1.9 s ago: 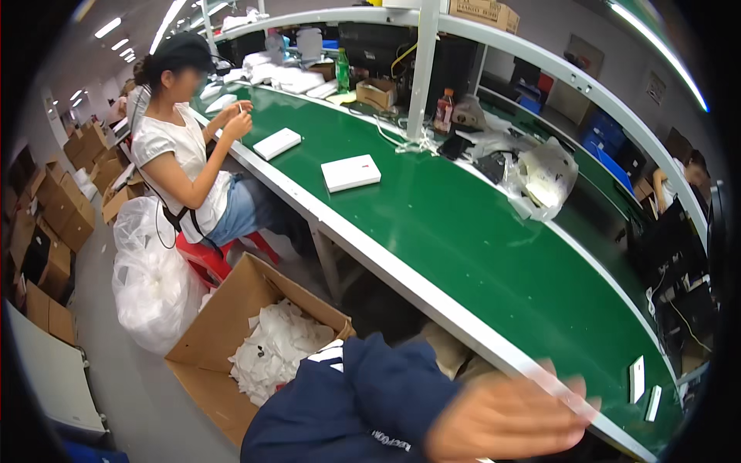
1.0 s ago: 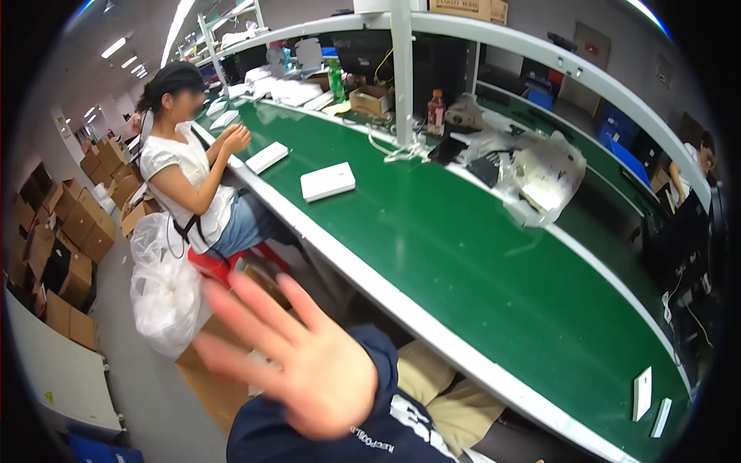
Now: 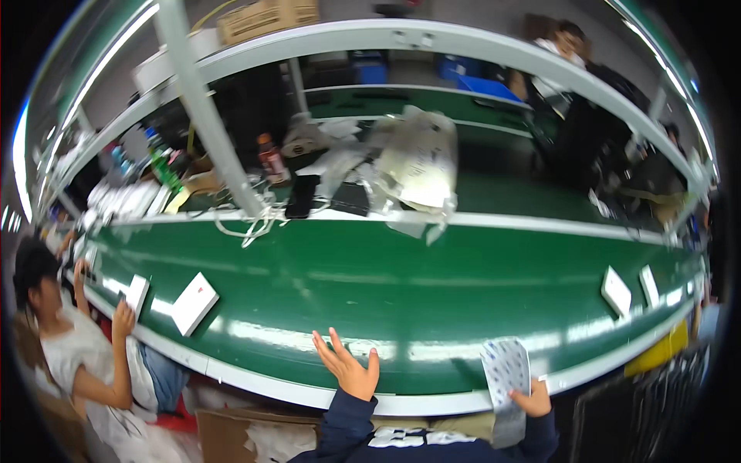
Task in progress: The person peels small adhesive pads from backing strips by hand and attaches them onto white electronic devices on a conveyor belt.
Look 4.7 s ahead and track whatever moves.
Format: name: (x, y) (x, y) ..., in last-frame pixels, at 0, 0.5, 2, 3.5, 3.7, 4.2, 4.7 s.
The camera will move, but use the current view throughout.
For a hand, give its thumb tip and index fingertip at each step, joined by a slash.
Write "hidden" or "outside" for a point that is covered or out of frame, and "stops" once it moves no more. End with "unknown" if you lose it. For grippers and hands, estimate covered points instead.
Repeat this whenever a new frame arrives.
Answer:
white 3M backing strip of adhesive pads: (507, 382) (482, 373) (466, 407) (445, 379) (446, 377) (425, 397) (431, 400)
left hand: (370, 350)/(328, 328) (356, 352)/(329, 323) (461, 430)/(476, 408) (450, 393)/(459, 378) (453, 405)/(474, 385) (476, 415)/(483, 386) (476, 412)/(479, 378)
right hand: (510, 392)/(510, 382) (496, 390)/(500, 384) (473, 413)/(484, 397) (484, 427)/(490, 403) (484, 423)/(491, 411) (493, 411)/(499, 394) (502, 417)/(510, 409)

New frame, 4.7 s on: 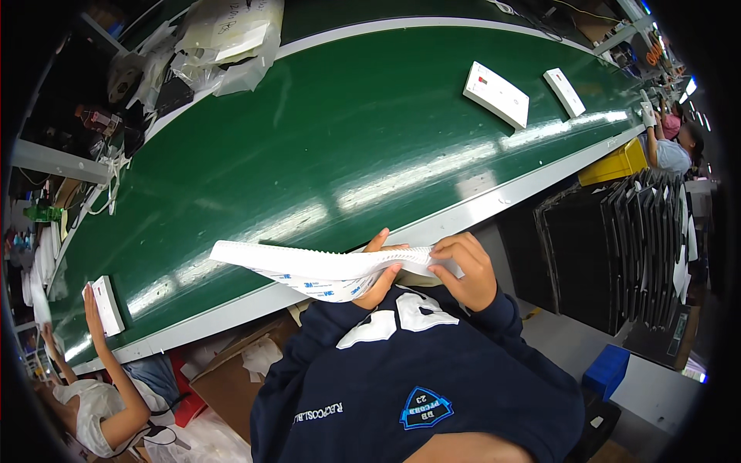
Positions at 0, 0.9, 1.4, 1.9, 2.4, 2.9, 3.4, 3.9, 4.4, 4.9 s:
white 3M backing strip of adhesive pads: (333, 270) (344, 263) (347, 256) stops
white rectangular electronic device: (497, 96) (497, 96) (469, 95) (466, 142) (356, 204) stops
small white adhesive pad: hidden (459, 183) (458, 51) (416, 83) (383, 105) (370, 110) (382, 111) (388, 102) (359, 103) hidden
left hand: (396, 267)/(382, 224) (396, 267)/(386, 227) (397, 264)/(394, 231) (400, 264)/(395, 228) (402, 264)/(400, 232) (403, 266)/(401, 232) (404, 267)/(404, 234) (406, 268)/(409, 241) (406, 269)/(411, 247) (406, 269)/(408, 239)
right hand: (432, 267)/(437, 256) (465, 216)/(466, 200) (448, 85)/(465, 51) (443, 112)/(422, 85) (418, 118)/(387, 103) (408, 120)/(375, 107) (416, 136)/(388, 114) (405, 143)/(390, 104) (380, 142)/(368, 107) (392, 181)/(392, 183)

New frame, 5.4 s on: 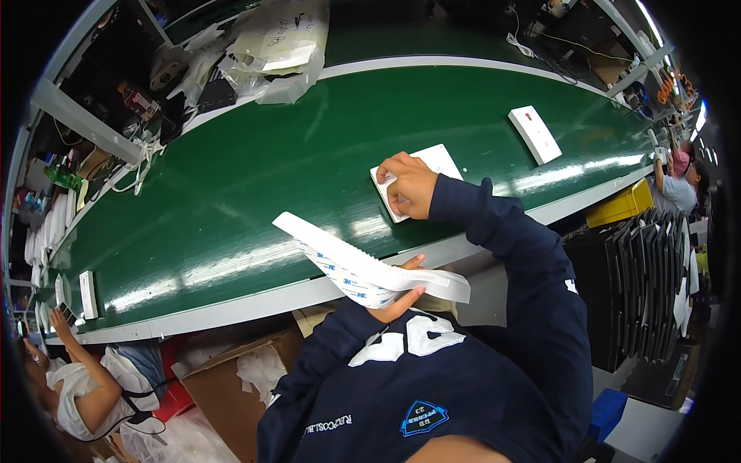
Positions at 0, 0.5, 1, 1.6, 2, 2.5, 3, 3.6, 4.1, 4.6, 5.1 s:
white 3M backing strip of adhesive pads: (366, 272) (361, 277) (334, 316) (347, 341) (341, 335) (353, 333) (355, 339) (328, 335) stops
small white adhesive pad: hidden hidden hidden hidden hidden hidden hidden (345, 137) (329, 138) (320, 144) (310, 166)
left hand: (419, 290)/(422, 256) (417, 292)/(418, 258) (392, 306)/(387, 285) (397, 329)/(395, 308) (378, 325)/(352, 297) (376, 329)/(346, 304) (388, 332)/(366, 316) (356, 330)/(333, 317) (350, 328)/(325, 311) stops
right hand: (400, 206)/(399, 207) (386, 207)/(388, 207) (386, 223)/(379, 215) (362, 225)/(357, 218) (350, 233)/(342, 226) (425, 323)/(417, 303) (429, 313)/(430, 309) (375, 159)/(344, 137) (358, 155)/(333, 137) (354, 166)/(325, 147) (351, 190)/(320, 174)

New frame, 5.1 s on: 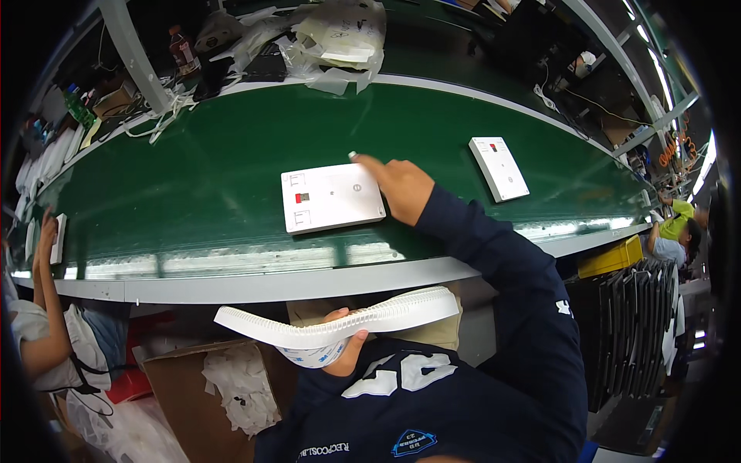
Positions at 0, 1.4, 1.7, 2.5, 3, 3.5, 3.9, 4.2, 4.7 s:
white 3M backing strip of adhesive pads: (336, 331) (328, 338) (332, 341) (329, 346) (328, 347) (327, 346) (327, 348) (330, 347) (341, 335)
white rectangular electronic device: (499, 169) (499, 169) (499, 169) (499, 169) (499, 169) (499, 169) (499, 169) (499, 169) (452, 172)
left hand: (367, 331)/(342, 309) (365, 336)/(339, 313) (364, 342)/(339, 318) (352, 342)/(320, 328) (356, 343)/(322, 329) (361, 345)/(328, 333) (361, 349)/(328, 332) (363, 349)/(325, 332) (359, 342)/(329, 324)
right hand: (387, 190)/(361, 165) (364, 232)/(348, 215) (378, 235)/(352, 202) (407, 326)/(400, 306) (408, 323)/(408, 308) (408, 325)/(407, 310) (407, 330)/(408, 319) (408, 331)/(408, 326) (396, 192)/(410, 140)

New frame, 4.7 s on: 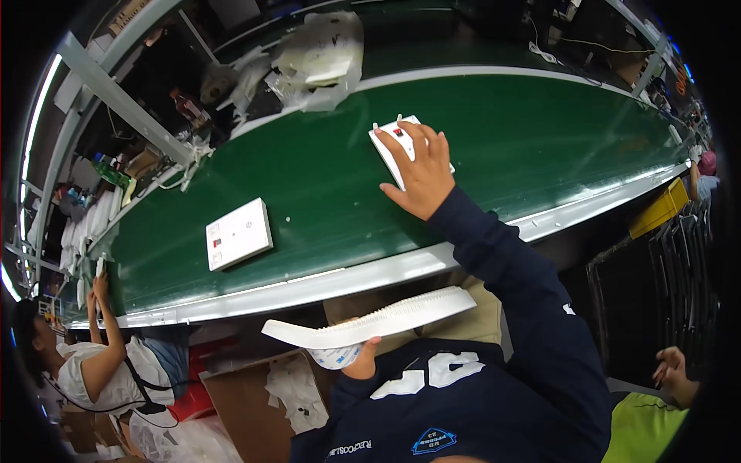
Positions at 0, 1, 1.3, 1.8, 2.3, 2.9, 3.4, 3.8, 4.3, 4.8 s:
white 3M backing strip of adhesive pads: (361, 331) (357, 332) (353, 333) stops
white rectangular electronic device: (410, 152) (435, 165) (421, 168) (421, 168) (410, 168) (379, 180) (330, 198) stops
right hand: (390, 186)/(379, 134) (406, 142)/(385, 126) (396, 142)/(374, 129) (387, 150)/(368, 135) (386, 166)/(354, 152) (380, 191)/(381, 189) (369, 201)/(372, 199) (361, 207)/(355, 206) (376, 210)/(344, 207) (360, 219)/(329, 212)

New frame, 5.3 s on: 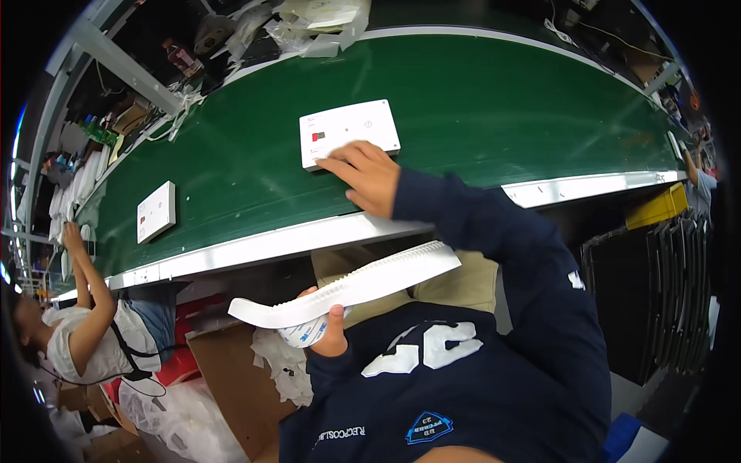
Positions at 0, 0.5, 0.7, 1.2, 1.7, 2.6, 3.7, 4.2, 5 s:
white 3M backing strip of adhesive pads: (336, 295) (330, 293) (331, 294) (331, 296) (335, 297) (323, 298) (324, 292) (321, 292) (319, 296)
left hand: (338, 305)/(305, 288) (325, 307)/(298, 295) (328, 305)/(284, 296) (330, 302)/(292, 298) (340, 299)/(318, 294) (340, 296)/(325, 289) (345, 287)/(327, 281) stops
right hand: (352, 189)/(324, 166) (401, 289)/(379, 252) (403, 288)/(385, 256) (405, 280)/(394, 263) (419, 271)/(407, 263) (334, 103)/(310, 84) (308, 123)/(300, 109) (301, 161)/(301, 157) (304, 175)/(280, 174)

